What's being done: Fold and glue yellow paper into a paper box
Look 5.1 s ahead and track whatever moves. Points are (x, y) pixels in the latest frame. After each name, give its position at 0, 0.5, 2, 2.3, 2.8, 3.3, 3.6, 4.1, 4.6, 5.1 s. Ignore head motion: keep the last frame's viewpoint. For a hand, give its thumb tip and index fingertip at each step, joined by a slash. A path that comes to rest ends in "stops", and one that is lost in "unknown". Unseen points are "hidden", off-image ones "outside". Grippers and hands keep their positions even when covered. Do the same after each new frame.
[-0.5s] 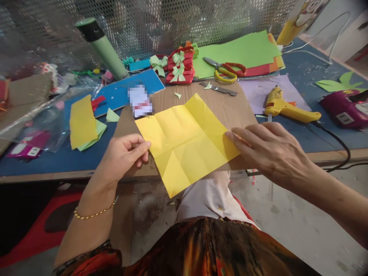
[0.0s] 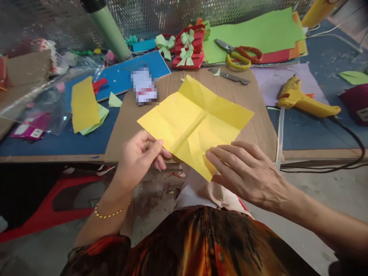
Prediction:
creased yellow paper sheet: (197, 124) (196, 129) (190, 137) (189, 153) (194, 116) (204, 101) (205, 103) (198, 107) (195, 101) (192, 97)
left hand: (167, 142)/(161, 146) (164, 129)/(166, 136) (177, 98)/(176, 103) (186, 107)/(180, 114) (162, 52)/(167, 84) (176, 97)/(163, 97) (173, 100)/(163, 101) (170, 96)/(161, 97) (164, 87)/(158, 66) (160, 79)/(151, 56)
right hand: (216, 171)/(205, 160) (251, 146)/(230, 142) (217, 81)/(218, 98) (200, 102)/(206, 109) (214, 89)/(223, 90) (229, 83)/(236, 84) (223, 82)/(235, 87) (220, 92)/(230, 89) (223, 91)/(229, 75) (224, 92)/(229, 79)

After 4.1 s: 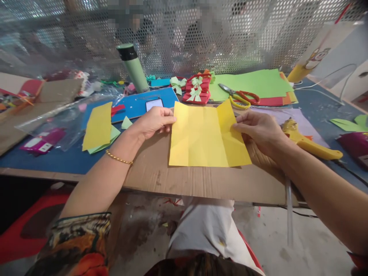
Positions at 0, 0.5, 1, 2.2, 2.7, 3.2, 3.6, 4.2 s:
creased yellow paper sheet: (206, 136) (203, 131) (201, 127) (203, 135) (206, 143) (206, 145) stops
left hand: (181, 125)/(172, 125) (176, 116)/(172, 100) (173, 111)/(168, 93) (177, 110)/(175, 99) (207, 128)/(209, 137) (215, 134)/(215, 136) (214, 135)/(214, 140) (214, 136)/(212, 141)
right hand: (226, 126)/(236, 124) (229, 126)/(234, 113) (231, 127)/(235, 116) (226, 124)/(234, 129) (223, 130)/(224, 125) (223, 131)/(221, 123) (228, 130)/(229, 112) (221, 128)/(222, 115)

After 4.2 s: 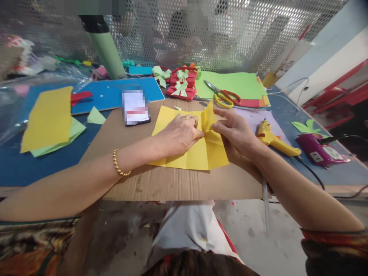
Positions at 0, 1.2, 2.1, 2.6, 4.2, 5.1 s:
creased yellow paper sheet: (193, 147) (184, 141) (181, 142) (181, 141) (181, 141) (182, 152)
left hand: (200, 136)/(198, 141) (182, 125)/(186, 130) (192, 118)/(191, 121) (188, 115)/(190, 119) (152, 119)/(160, 110) (200, 148)/(198, 125)
right hand: (208, 128)/(208, 114) (200, 124)/(192, 125) (199, 123)/(192, 126) (197, 125)/(192, 127) (203, 121)/(193, 124) (207, 131)/(199, 138)

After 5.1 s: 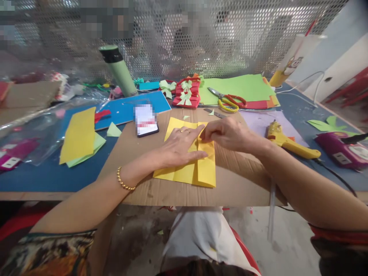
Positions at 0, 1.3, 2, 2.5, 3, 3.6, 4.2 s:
creased yellow paper sheet: (190, 157) (194, 171) (193, 174) (196, 172) stops
yellow hot glue gun: (287, 143) (285, 138) (246, 120) (246, 121) (244, 118) (232, 122) hidden
left hand: (206, 153)/(204, 131) (210, 179)/(211, 156) (217, 178)/(219, 149) (217, 186)/(217, 154) stops
right hand: (213, 136)/(205, 144) (290, 147)/(289, 140) (245, 134)/(253, 137) (244, 133)/(245, 135) (242, 128)/(251, 136) (233, 131)/(249, 133) unknown

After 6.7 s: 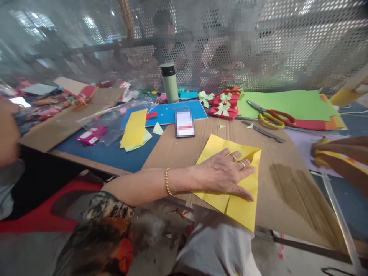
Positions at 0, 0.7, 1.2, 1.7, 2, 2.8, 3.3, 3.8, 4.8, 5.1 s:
creased yellow paper sheet: (230, 182) (227, 181) (226, 181) (225, 181) (223, 179) (228, 186) (227, 183) (224, 182) (222, 178) (222, 177)
left hand: (251, 200)/(252, 169) (256, 200)/(252, 166) (256, 197)/(247, 167) (257, 196)/(244, 168) (257, 200)/(245, 168) (257, 206)/(239, 172) (254, 205)/(241, 169) (255, 204)/(243, 168) (223, 125)/(208, 140) (205, 142)/(200, 148)

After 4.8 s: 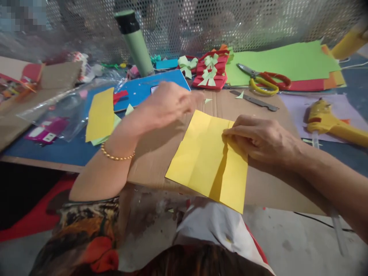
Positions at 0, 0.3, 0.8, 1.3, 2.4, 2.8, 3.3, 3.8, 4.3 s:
creased yellow paper sheet: (210, 159) (210, 159) (209, 160) (210, 160) (213, 163) (212, 163) (211, 163) (219, 166) (219, 167)
left hand: (205, 97)/(190, 119) (189, 122)/(183, 130) (189, 137)/(177, 140) (194, 132)/(182, 138) (202, 125)/(197, 133) (192, 129)/(203, 132) (190, 130)/(199, 135) (202, 133)/(216, 127) (203, 131)/(220, 127)
right hand: (235, 136)/(222, 142) (233, 142)/(221, 148) (228, 151)/(206, 146) (228, 152)/(204, 146) (225, 150)/(202, 143) (225, 150)/(203, 143) (227, 149)/(204, 144) (224, 148)/(209, 147) (227, 147)/(211, 144)

